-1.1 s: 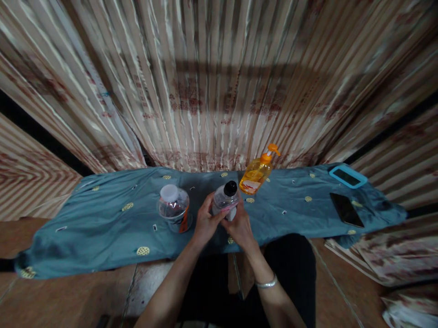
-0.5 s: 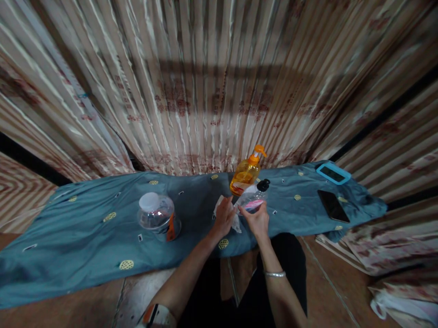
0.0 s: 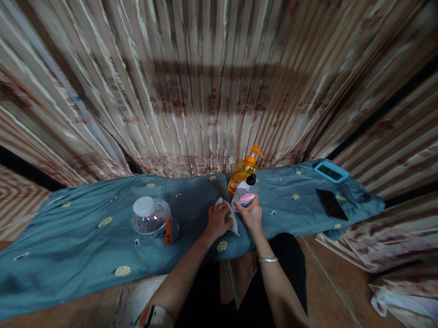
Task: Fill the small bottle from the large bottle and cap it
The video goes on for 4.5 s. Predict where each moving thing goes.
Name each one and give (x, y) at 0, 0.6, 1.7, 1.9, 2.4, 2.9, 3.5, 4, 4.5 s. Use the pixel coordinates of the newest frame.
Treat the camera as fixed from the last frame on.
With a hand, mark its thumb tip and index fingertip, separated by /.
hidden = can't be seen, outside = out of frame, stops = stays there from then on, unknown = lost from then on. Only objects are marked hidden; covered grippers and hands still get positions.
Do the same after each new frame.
white wipe: (229, 215) (228, 218) (227, 213) (227, 210) (158, 192) (167, 204) (174, 216) (173, 236) (175, 244)
left hand: (229, 221)/(232, 214) (239, 191)/(232, 175) (160, 253)/(143, 238) (175, 233)/(140, 212) (173, 220)/(151, 204) (172, 228)/(155, 206) (163, 230)/(144, 213) (169, 231)/(142, 216) (150, 237)/(136, 216)
right hand: (239, 197)/(246, 195) (240, 194)/(245, 193) (209, 219)/(214, 207) (212, 214)/(216, 206) (155, 204)/(158, 192) unknown

